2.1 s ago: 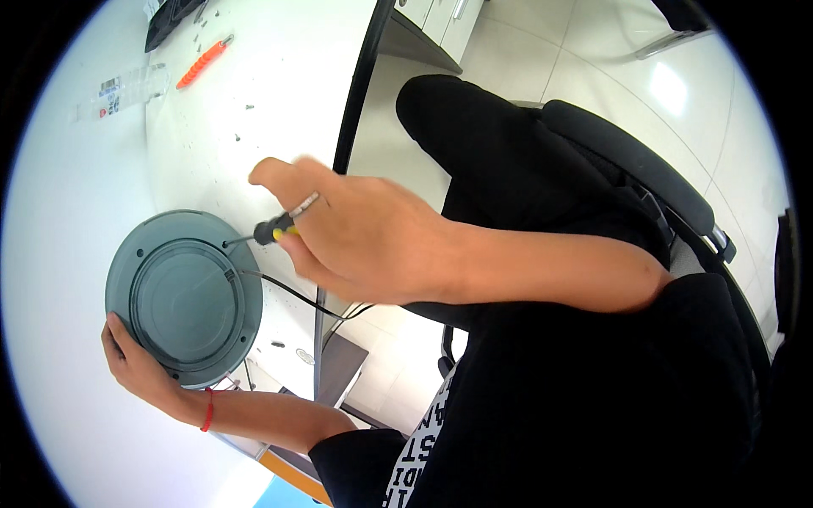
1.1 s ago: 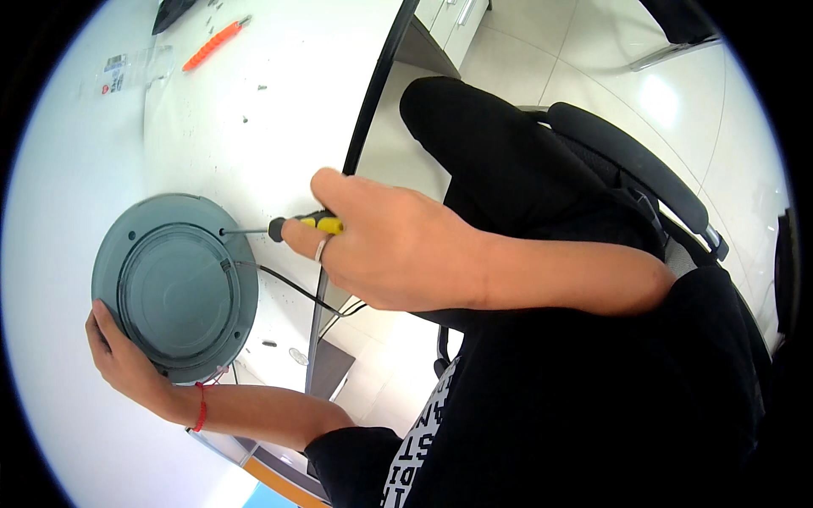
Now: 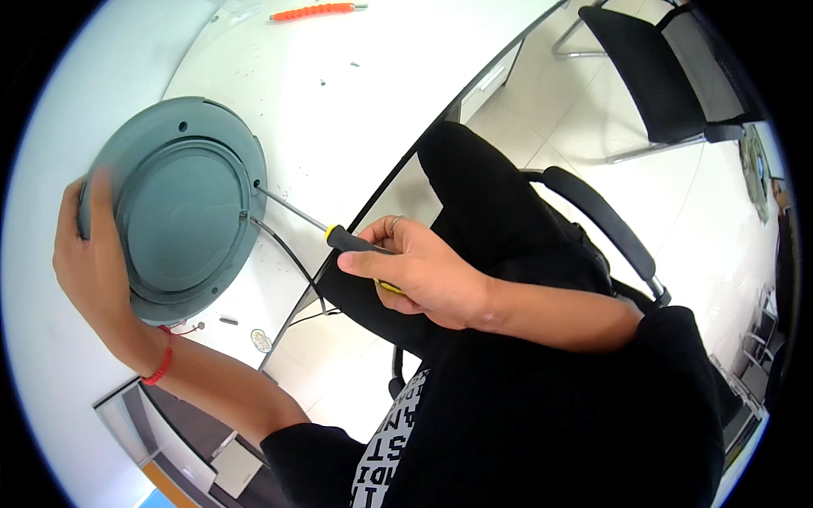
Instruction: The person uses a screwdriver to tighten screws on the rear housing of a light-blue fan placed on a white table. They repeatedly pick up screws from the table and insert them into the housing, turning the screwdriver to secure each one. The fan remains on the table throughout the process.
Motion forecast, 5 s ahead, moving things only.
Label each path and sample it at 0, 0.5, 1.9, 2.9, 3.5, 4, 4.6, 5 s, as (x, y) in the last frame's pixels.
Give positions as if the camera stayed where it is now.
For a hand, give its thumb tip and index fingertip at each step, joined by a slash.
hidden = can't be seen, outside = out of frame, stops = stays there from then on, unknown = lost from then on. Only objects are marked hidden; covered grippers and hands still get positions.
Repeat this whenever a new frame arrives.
black and yellow screwdriver: (342, 239) (351, 251) (356, 253) (354, 254) (357, 251) (362, 248) (357, 242) (349, 247)
left hand: (101, 174)/(89, 183) (112, 167)/(102, 175) (357, 260)/(375, 242) (354, 252)/(377, 244) (356, 241)/(383, 235) (353, 245)/(383, 233) (480, 240)/(518, 229) (444, 242)/(457, 204)
right hand: (348, 250)/(357, 254) (368, 239)/(359, 280) (386, 257)/(374, 252) (395, 280)/(381, 274) (392, 278)/(377, 270) (401, 263)/(377, 264) (393, 245)/(365, 257) (384, 242)/(351, 257)

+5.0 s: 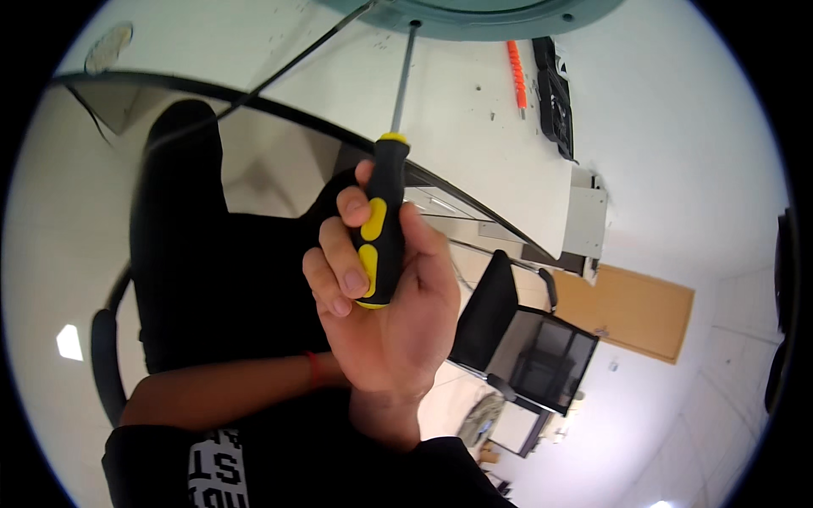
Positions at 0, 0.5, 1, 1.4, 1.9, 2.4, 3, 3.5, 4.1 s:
black and yellow screwdriver: (389, 163) (397, 168) (392, 167) (392, 180) (383, 297) (375, 321) (334, 328) (303, 344) hidden
small silver screw: hidden hidden hidden (393, 43) (411, 131) (395, 176) (353, 202) (375, 302) (400, 340)
left hand: (360, 259)/(415, 254) (300, 246)/(326, 189) (295, 243)/(322, 189) (369, 287)/(383, 295) (330, 174)/(362, 170) (356, 183)/(389, 182) (340, 211)/(362, 218) (362, 307)/(369, 306) (381, 345)/(386, 337)
right hand: (420, 212)/(369, 168) (430, 212)/(376, 172) (423, 218)/(369, 176) (427, 229)/(370, 181) (397, 328)/(365, 297) (390, 349)/(356, 325) (347, 360)/(328, 322) (358, 333)/(349, 303) (400, 346)/(387, 323)

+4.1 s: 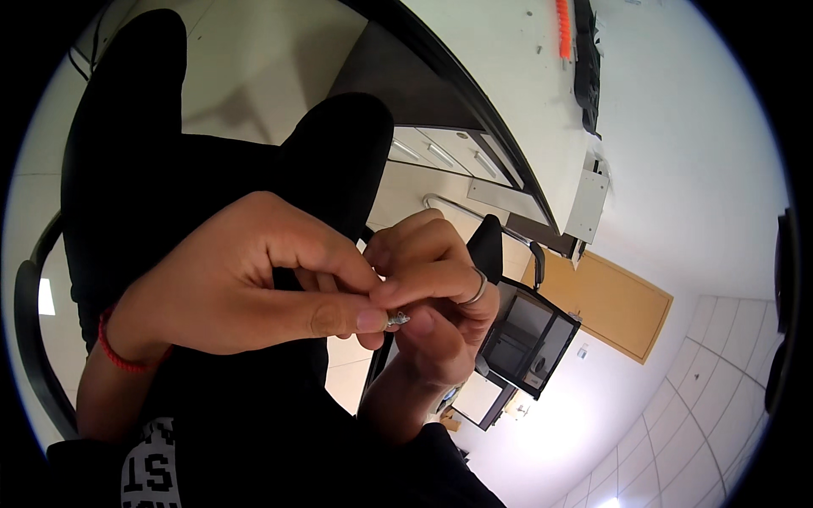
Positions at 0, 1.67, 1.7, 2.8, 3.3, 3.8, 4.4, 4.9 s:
small silver screw: (399, 319) (401, 314) (401, 313) (403, 293) (401, 300) (411, 336) (404, 310) (399, 281)
left hand: (369, 326)/(375, 311) (377, 322)/(374, 316) (377, 321)/(375, 315) (373, 300)/(373, 292) (379, 312)/(378, 298) (378, 342)/(376, 333) (371, 317)/(370, 311) (364, 286)/(366, 284)
right hand: (397, 326)/(381, 292) (417, 307)/(403, 298) (416, 306)/(402, 297) (405, 305)/(421, 291) (404, 290)/(422, 287) (422, 318)/(413, 310) (456, 295)/(442, 283) (501, 247)/(525, 228)

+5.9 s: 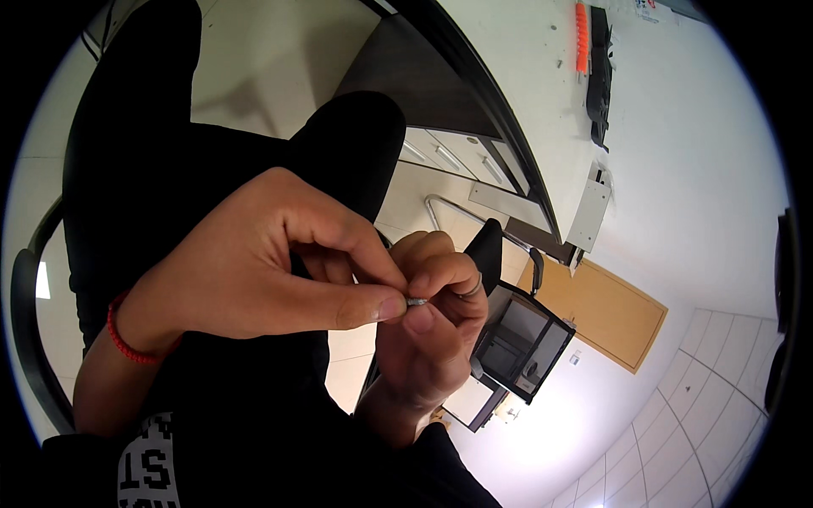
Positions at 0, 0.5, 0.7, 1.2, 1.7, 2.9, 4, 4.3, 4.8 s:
black and yellow screwdriver: hidden hidden hidden hidden (267, 323) (449, 156) (516, 73) (505, 49) (503, 27)
small silver screw: (417, 301) (419, 309) (420, 311) (417, 305) (400, 281) outside hidden hidden hidden
left hand: (383, 316)/(379, 301) (387, 321)/(380, 307) (388, 322)/(381, 308) (388, 318)/(382, 304) (374, 286)/(374, 280) outside/(496, 10) outside/(525, 9) outside/(522, 6) outside/(518, 0)
right hand: (408, 320)/(414, 293) (420, 321)/(417, 301) (425, 320)/(417, 302) (424, 318)/(417, 298) (434, 314)/(388, 251) (375, 303)/(462, 243) (453, 166)/(530, 138) (461, 140)/(532, 122) (469, 108)/(526, 96)

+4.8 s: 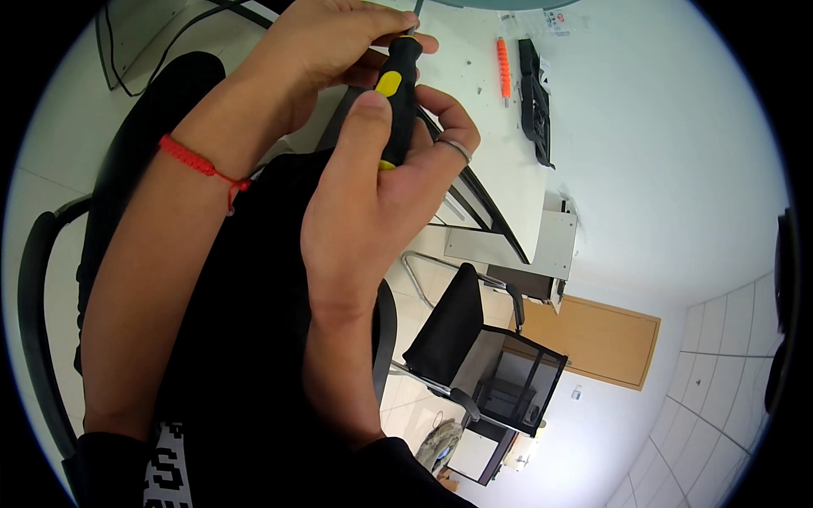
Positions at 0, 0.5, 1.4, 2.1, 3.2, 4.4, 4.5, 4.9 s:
black and yellow screwdriver: (401, 60) (424, 83) (398, 70) (411, 74) (418, 63) (406, 63) stops
left hand: (412, 15)/(419, 43) (452, 53)/(442, 71) (421, 56)/(424, 83) (431, 63)/(429, 88) (436, 78)/(413, 90) (424, 64)/(420, 82) (423, 68)/(413, 84) (410, 62)/(415, 87)
right hand: (375, 97)/(421, 95) (398, 113)/(446, 114) (378, 110)/(410, 119) (423, 118)/(410, 120) (424, 112)/(393, 120) (413, 103)/(353, 125) (415, 103)/(347, 128) (447, 114)/(368, 130)

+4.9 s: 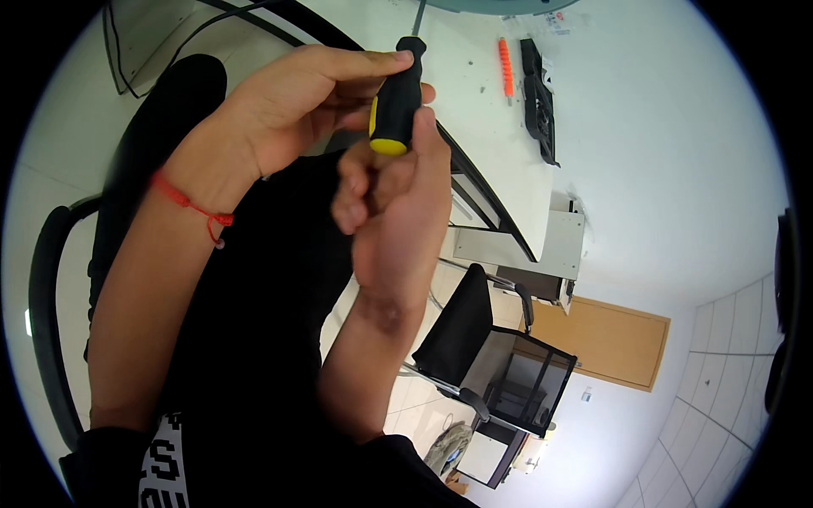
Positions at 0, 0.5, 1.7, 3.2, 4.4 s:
black and yellow screwdriver: (406, 66) (408, 66) (411, 61) (420, 71) (437, 111)
left hand: (412, 63)/(418, 88) (417, 62)/(431, 93) (422, 75)/(417, 96) (430, 74)/(412, 116) (263, 267)/(263, 268)
right hand: (448, 111)/(374, 128) (440, 111)/(365, 123) (428, 97)/(364, 123) (450, 106)/(376, 124) (455, 160)/(410, 130)

